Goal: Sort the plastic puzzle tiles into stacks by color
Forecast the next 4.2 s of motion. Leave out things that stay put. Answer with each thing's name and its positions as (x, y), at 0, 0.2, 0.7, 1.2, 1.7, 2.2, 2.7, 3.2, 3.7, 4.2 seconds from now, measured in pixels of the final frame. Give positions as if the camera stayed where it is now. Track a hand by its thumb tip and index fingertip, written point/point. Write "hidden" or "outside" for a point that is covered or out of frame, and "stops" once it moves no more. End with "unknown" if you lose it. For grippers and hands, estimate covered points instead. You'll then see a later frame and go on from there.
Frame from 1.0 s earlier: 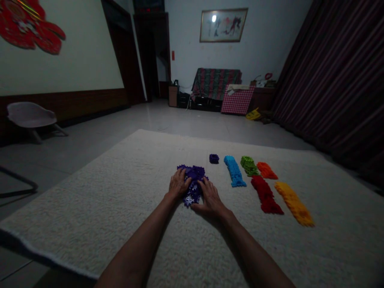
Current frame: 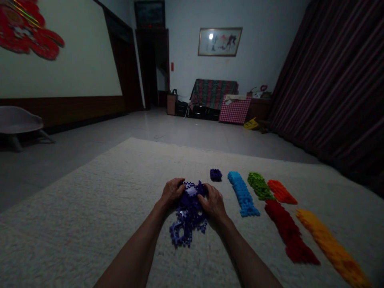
purple solid square tile: (191, 190) (191, 191) (191, 197) (192, 198) (202, 188) (215, 188) (215, 189) (214, 186) (215, 171) (215, 172)
right hand: (200, 195)/(201, 185) (201, 196)/(200, 185) (201, 201)/(195, 188) (191, 202)/(189, 196) (209, 182)/(203, 189) (217, 185)/(216, 181) (211, 191)/(218, 182) (212, 188)/(216, 181) (214, 172)/(218, 170) (215, 172)/(218, 169)

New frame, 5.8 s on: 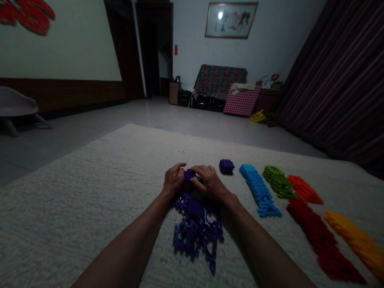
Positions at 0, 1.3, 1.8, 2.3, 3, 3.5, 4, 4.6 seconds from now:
purple solid square tile: (190, 176) (223, 183) (218, 182) (217, 177) (230, 170) stops
left hand: (182, 169)/(186, 164) (185, 170)/(188, 166) (185, 171)/(188, 168) (185, 171)/(188, 168) (185, 171)/(188, 168) (185, 171)/(188, 169) (185, 171)/(188, 169) (193, 179)/(197, 169)
right hand: (192, 180)/(188, 172) (221, 188)/(227, 185) (219, 188)/(218, 178) (217, 181)/(219, 176) (226, 173)/(233, 164) (226, 174)/(233, 164) (220, 173)/(217, 168) (202, 181)/(200, 174)

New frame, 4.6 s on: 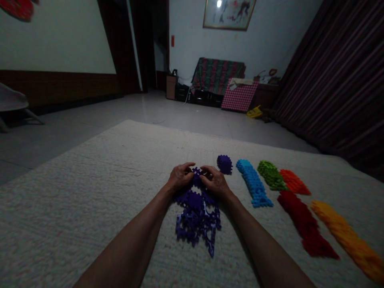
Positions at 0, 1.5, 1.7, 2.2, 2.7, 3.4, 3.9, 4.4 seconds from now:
purple cutout square tile: (197, 174) (215, 164) (227, 166) stops
left hand: (192, 174)/(196, 164) (192, 165)/(195, 158) (182, 161)/(185, 156) (183, 164)/(185, 160) stops
right hand: (201, 176)/(199, 169) (207, 168)/(213, 158) (221, 168)/(230, 162) (221, 169)/(231, 162) (221, 169)/(232, 162) stops

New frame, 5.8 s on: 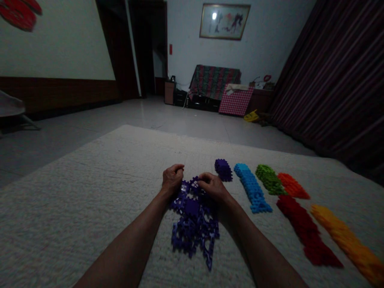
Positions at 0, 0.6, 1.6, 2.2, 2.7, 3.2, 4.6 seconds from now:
purple cutout square tile: (196, 184) (203, 181) (221, 175) (227, 175) (227, 175) (229, 178) hidden
left hand: (181, 171)/(185, 166) (181, 171)/(185, 166) (181, 170)/(185, 167) (181, 171)/(184, 167) (181, 171)/(184, 167) (183, 186)/(187, 180) (188, 194)/(195, 189)
right hand: (198, 182)/(197, 182) (207, 181)/(201, 178) (214, 179)/(220, 170) (222, 177)/(229, 169) (224, 176)/(227, 169) (214, 199)/(211, 191) (213, 218)/(215, 199)

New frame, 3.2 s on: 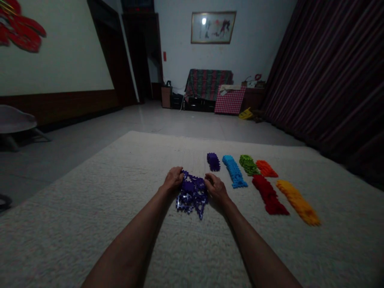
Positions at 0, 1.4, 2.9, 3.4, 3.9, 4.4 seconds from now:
purple square tile: hidden (205, 187) (215, 165) stops
left hand: (182, 174)/(185, 170) (186, 178)/(191, 175) (186, 176)/(190, 175) stops
right hand: (205, 180)/(203, 175) (204, 191)/(204, 179) (212, 170)/(217, 160) (213, 170)/(218, 161) (212, 168)/(217, 160) (197, 180)/(194, 176)

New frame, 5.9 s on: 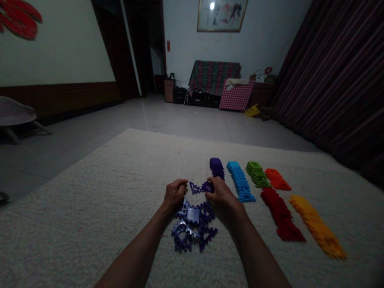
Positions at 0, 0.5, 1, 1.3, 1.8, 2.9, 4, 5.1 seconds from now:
purple cutout square tile: (207, 187) (219, 177) (219, 177) (219, 177) (220, 179) (220, 179) (220, 179) hidden
purple cutout square tile: (206, 212) (206, 212) (206, 212) (206, 212) (206, 212) (215, 204) (221, 197) (220, 180)
purple solid square tile: (193, 214) (193, 214) (193, 214) (193, 214) (193, 214) (192, 204) stops
left hand: (184, 186)/(189, 183) (184, 186)/(189, 183) (184, 186)/(189, 183) (184, 185)/(188, 182) (185, 188)/(187, 182) (195, 205)/(194, 196) (181, 194)/(184, 193) (180, 194)/(184, 193)
right hand: (210, 192)/(207, 182) (215, 180)/(223, 170) (215, 180)/(223, 171) (216, 179)/(224, 172) (215, 196)/(212, 190) (219, 204)/(219, 204) (219, 198)/(221, 190) (216, 183)/(223, 175)

